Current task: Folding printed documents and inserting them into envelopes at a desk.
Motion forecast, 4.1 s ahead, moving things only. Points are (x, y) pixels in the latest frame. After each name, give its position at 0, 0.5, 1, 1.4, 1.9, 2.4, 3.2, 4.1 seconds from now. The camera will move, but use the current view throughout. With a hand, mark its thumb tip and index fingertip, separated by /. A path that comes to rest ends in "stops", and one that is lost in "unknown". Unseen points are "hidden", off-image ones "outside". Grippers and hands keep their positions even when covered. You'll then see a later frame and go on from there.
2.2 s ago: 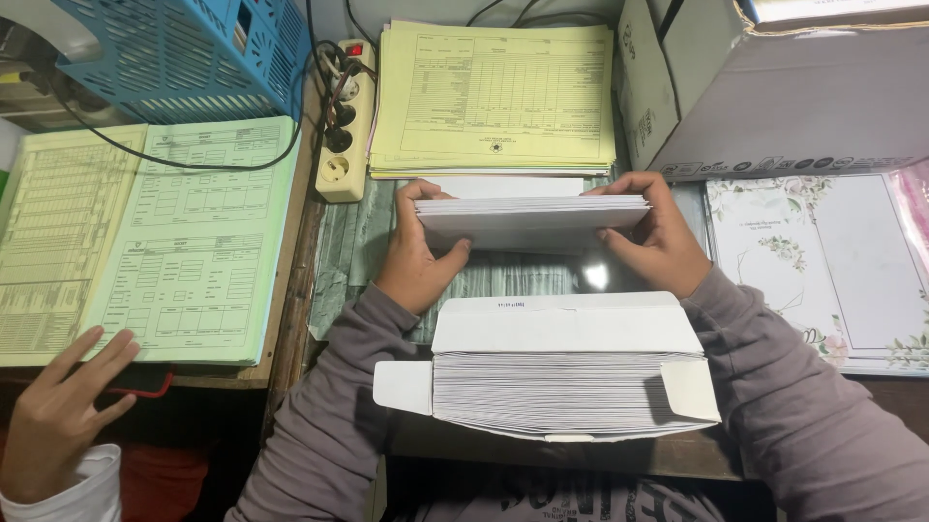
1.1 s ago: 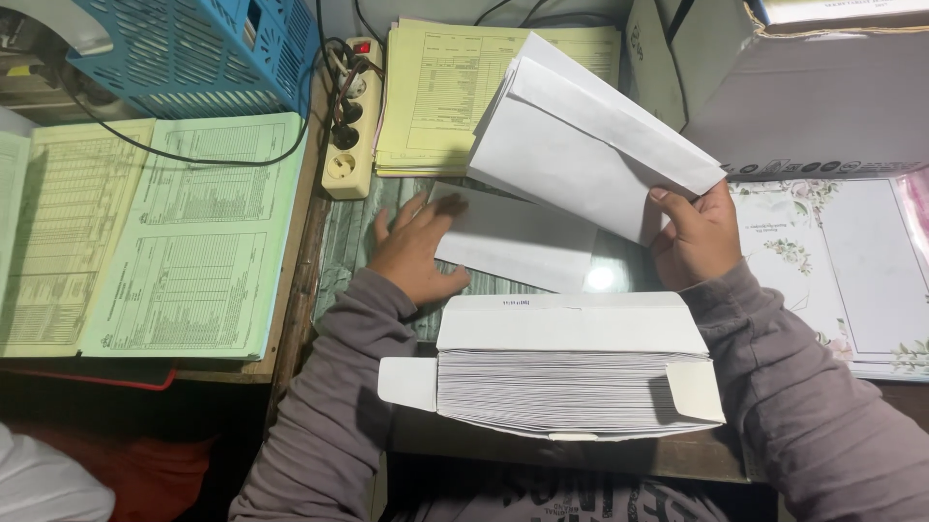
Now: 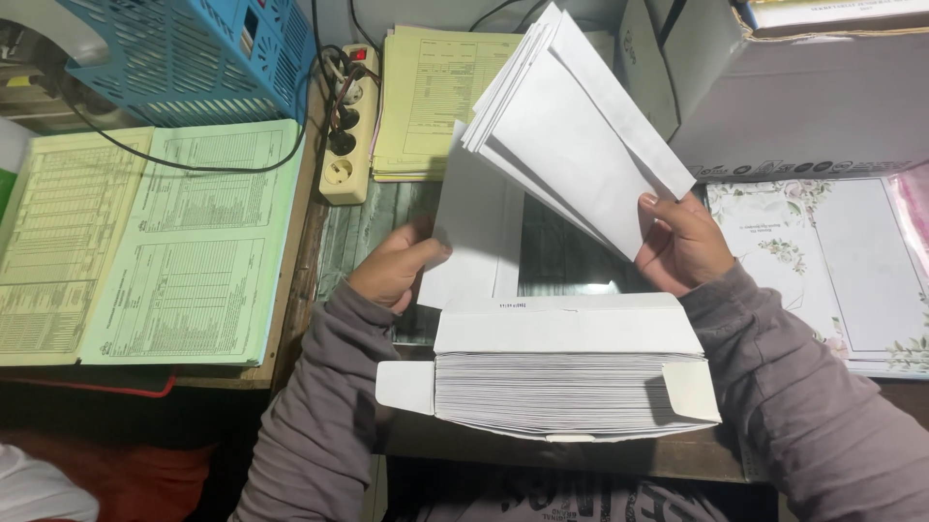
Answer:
stack of white envelopes: (578, 138) (560, 145) (530, 179) (530, 183) (537, 209) (538, 217) stops
single white envelope: (478, 225) (457, 180) (458, 213) hidden hidden hidden hidden hidden
left hand: (450, 247)/(461, 229) (486, 227)/(460, 183) (464, 220)/(487, 198) (493, 254)/(504, 249) (460, 232)/(433, 182) (467, 245)/(436, 173) (465, 232)/(443, 192) (471, 240)/(456, 193)
right hand: (646, 199)/(645, 164) (624, 202)/(621, 175) (589, 224)/(592, 195) (592, 226)/(604, 183) (610, 227)/(630, 201) (607, 241)/(635, 173) (613, 227)/(628, 191) (616, 237)/(622, 193)

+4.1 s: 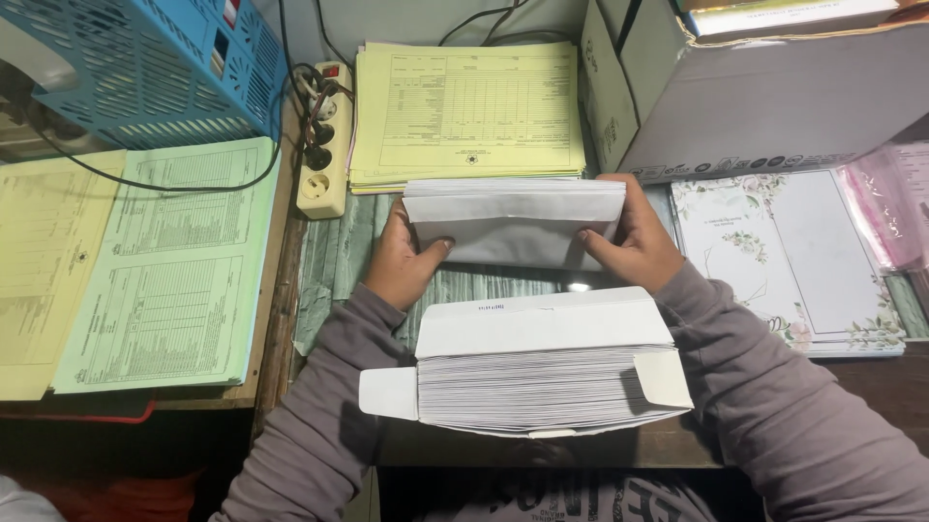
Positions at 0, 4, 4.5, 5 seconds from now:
left hand: (451, 245)/(435, 200) (466, 254)/(463, 232) (445, 274)/(450, 267) (450, 403)/(451, 295)

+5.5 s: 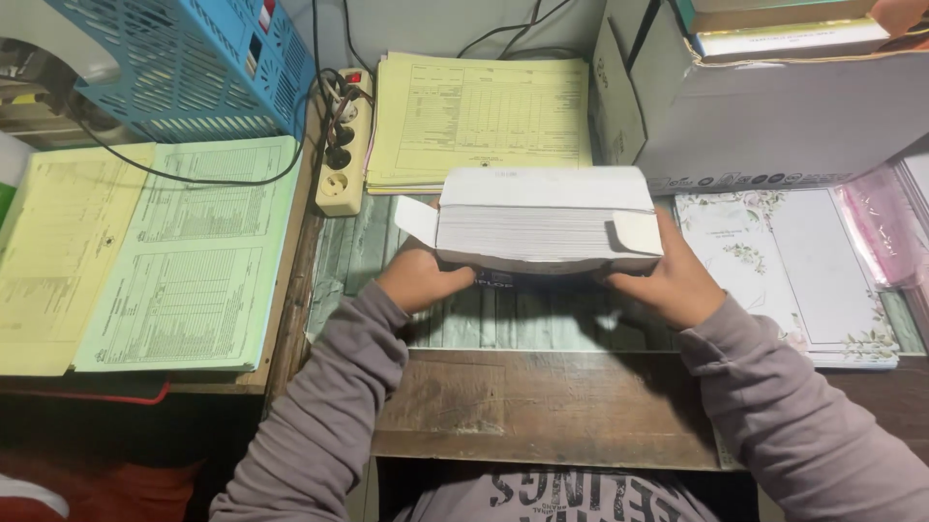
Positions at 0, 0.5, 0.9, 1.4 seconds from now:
left hand: (473, 278)/(448, 198) (478, 259)/(415, 209) (475, 255)/(418, 216) (464, 239)/(419, 209)
right hand: (613, 278)/(625, 207) (610, 271)/(671, 226) (620, 263)/(644, 237) (646, 244)/(680, 206)

